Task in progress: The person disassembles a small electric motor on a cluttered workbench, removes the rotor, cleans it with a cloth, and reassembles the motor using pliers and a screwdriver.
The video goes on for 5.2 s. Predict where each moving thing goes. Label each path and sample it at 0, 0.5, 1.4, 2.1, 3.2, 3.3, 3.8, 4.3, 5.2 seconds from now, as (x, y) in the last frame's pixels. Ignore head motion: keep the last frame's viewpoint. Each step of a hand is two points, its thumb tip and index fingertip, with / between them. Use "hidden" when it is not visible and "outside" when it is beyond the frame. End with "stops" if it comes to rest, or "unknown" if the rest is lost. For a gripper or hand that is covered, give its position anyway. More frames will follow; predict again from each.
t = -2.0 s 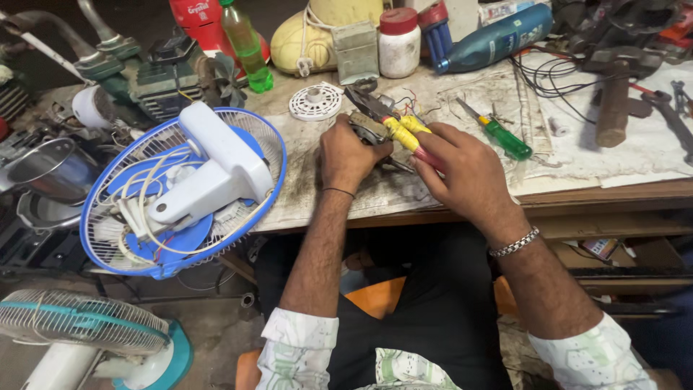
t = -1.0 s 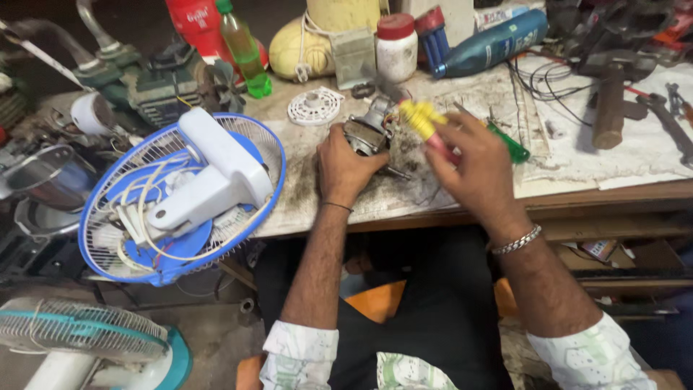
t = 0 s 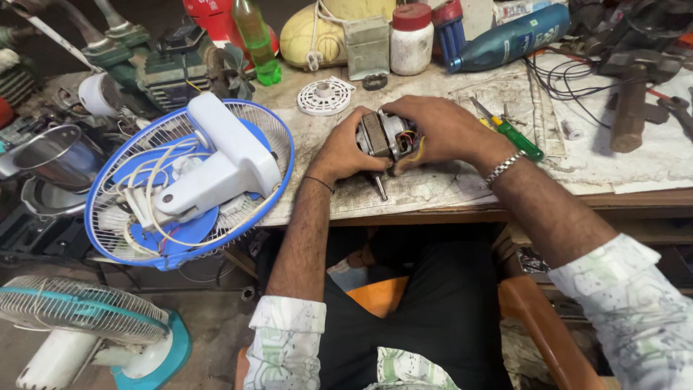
small electric fan motor: (380, 135) (379, 137) (380, 136) (382, 137) (374, 144) (377, 143) (380, 144) stops
metal motor end cover with gearbox: (403, 130) (401, 131) (400, 131) (413, 127) (396, 116) (398, 116) (400, 141) (405, 145) (403, 147)
left hand: (386, 166)/(378, 122) (387, 169)/(383, 123) (385, 171)/(383, 119) (388, 169)/(381, 118) (357, 125)/(374, 138) (363, 130)/(374, 132) (387, 168)/(372, 132) (391, 174)/(380, 141) (388, 176)/(386, 144)
right hand: (403, 175)/(388, 110) (399, 174)/(389, 116) (403, 170)/(389, 111) (419, 161)/(408, 101) (405, 118)/(400, 84) (407, 121)/(401, 86) (401, 184)/(393, 124) (402, 187)/(386, 127) (398, 192)/(382, 128)

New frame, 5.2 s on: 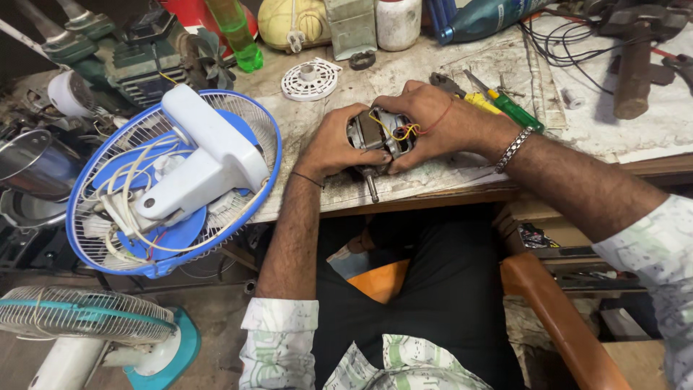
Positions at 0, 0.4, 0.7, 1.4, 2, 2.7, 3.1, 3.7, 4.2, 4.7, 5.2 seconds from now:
pliers with yellow and red handles: (472, 99) (472, 99) (472, 99) (472, 99) (472, 99) (472, 99) (472, 99) (472, 99) (460, 103) (479, 69) (448, 197)
small electric fan motor: (374, 132) (374, 133) (375, 134) (381, 135) (384, 125) (383, 128) (382, 130) (385, 117) (393, 121) stops
metal motor end cover with gearbox: (396, 128) (396, 129) (397, 129) hidden hidden hidden hidden hidden (384, 91) stops
left hand: (383, 160)/(378, 127) (381, 161)/(378, 124) (380, 165)/(377, 129) (389, 175)/(373, 125) (393, 165)/(361, 125) (388, 166)/(362, 118) (385, 166)/(358, 126) (362, 129)/(354, 116) (383, 143)/(366, 117) (394, 168)/(398, 100) (386, 167)/(402, 108)
right hand: (393, 176)/(373, 110) (393, 175)/(386, 124) (397, 175)/(382, 112) (398, 171)/(371, 119) (400, 159)/(373, 107) (402, 160)/(368, 107) (400, 161)/(367, 106) (415, 104)/(376, 66) (464, 129)/(484, 107) (484, 101)/(501, 91) (473, 188)/(450, 161)

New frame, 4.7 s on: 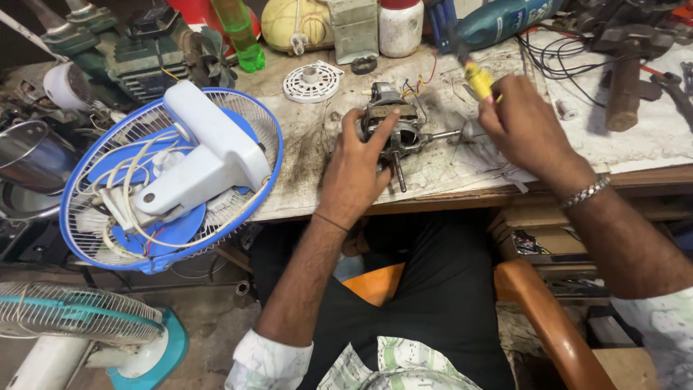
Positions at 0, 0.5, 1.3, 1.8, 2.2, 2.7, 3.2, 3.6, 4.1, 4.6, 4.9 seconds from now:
pliers with yellow and red handles: (478, 78) (445, 202) (446, 187) (461, 190) (459, 190) (445, 155) (444, 165) (462, 196) (453, 193) (446, 174) (464, 203)
small electric fan motor: (393, 125) (395, 127) (398, 124) (397, 115) (397, 114) (393, 108) (393, 111) (390, 109) stops
metal motor end cover with gearbox: (384, 95) (385, 95) (383, 93) (380, 90) (378, 87) (375, 84) (375, 87) hidden hidden hidden hidden
left hand: (392, 172)/(398, 105) (384, 171)/(402, 113) (372, 152)/(409, 114) (384, 141)/(404, 88) (389, 133)/(398, 126) (381, 137)/(395, 114) (380, 138)/(393, 118) (379, 138)/(394, 116) stops
right hand: (481, 109)/(497, 101) (469, 194)/(447, 167) (478, 193)/(450, 160) (476, 167)/(453, 155) (475, 159)/(448, 154) (484, 150)/(455, 137) (463, 161)/(456, 145) (455, 159)/(462, 153) (462, 163)/(462, 156) (462, 168)/(466, 155) (464, 160)/(468, 159)

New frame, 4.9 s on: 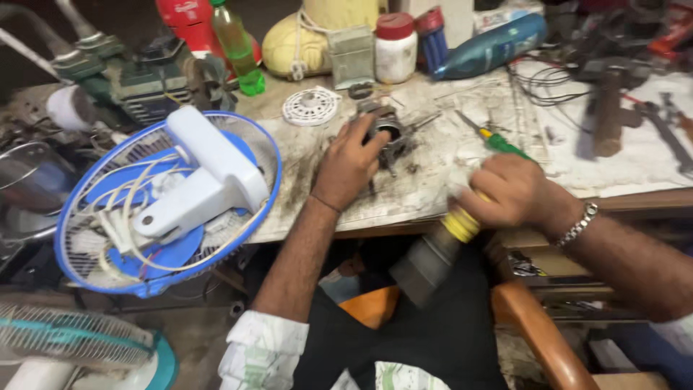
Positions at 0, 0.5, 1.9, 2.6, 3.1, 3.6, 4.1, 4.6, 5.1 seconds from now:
pliers with yellow and red handles: (459, 224) (450, 213) hidden (491, 127) stops
small electric fan motor: (384, 129) (383, 125) (379, 139) stops
metal motor end cover with gearbox: hidden hidden (391, 111) (402, 137) stops
left hand: (372, 157)/(387, 136) (368, 157)/(385, 133) (396, 183)/(349, 112) (379, 171)/(374, 118) (376, 177)/(376, 126) (376, 177)/(375, 125) (381, 173)/(375, 123) (391, 171)/(382, 115) (385, 173)/(383, 121)
right hand: (458, 182)/(462, 181) (458, 184)/(464, 178) (413, 158)/(388, 81) (399, 180)/(385, 109) (408, 175)/(395, 119) (412, 175)/(399, 120) (412, 175)/(396, 114) (403, 182)/(399, 119) (405, 177)/(400, 129)

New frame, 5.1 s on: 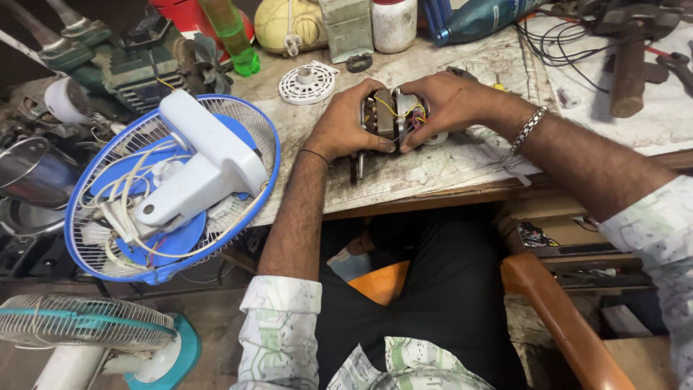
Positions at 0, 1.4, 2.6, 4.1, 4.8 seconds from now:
small electric fan motor: (381, 116) (375, 118) (363, 119) (384, 119) (376, 120)
metal motor end cover with gearbox: (410, 114) (433, 108) (461, 72) (436, 85) (411, 60)
left hand: (389, 150)/(385, 94) (385, 146)/(376, 92) (366, 152)/(369, 91) (386, 153)/(378, 90) (381, 155)/(370, 91)
right hand: (410, 152)/(403, 102) (444, 134)/(428, 94) (463, 105)/(474, 42) (423, 132)/(417, 87) (410, 66)/(431, 15)

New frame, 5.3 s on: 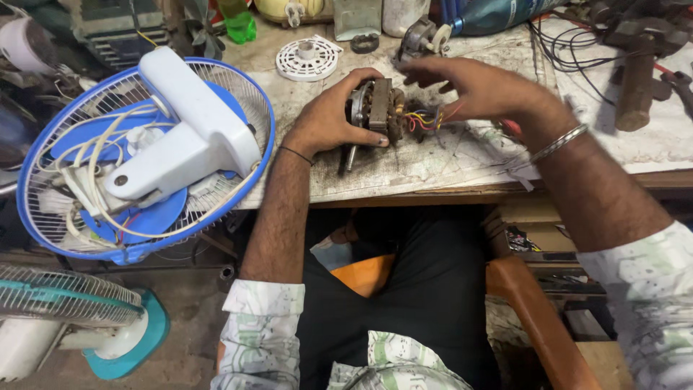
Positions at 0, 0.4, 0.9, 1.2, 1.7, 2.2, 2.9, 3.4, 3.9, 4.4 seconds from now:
left hand: (377, 147)/(375, 80) (378, 154)/(375, 75) (379, 155)/(378, 76) (382, 153)/(380, 76) (386, 154)/(384, 72) (389, 149)/(375, 73) (397, 149)/(372, 73) (395, 154)/(372, 74) (399, 155)/(376, 78) (406, 156)/(384, 71)
right hand: (430, 127)/(402, 62) (389, 145)/(390, 79) (400, 145)/(403, 78) (405, 143)/(409, 80) (402, 144)/(405, 76) (389, 142)/(387, 73) (393, 140)/(386, 71) (388, 149)/(383, 72) (392, 145)/(387, 77) (399, 145)/(394, 76)

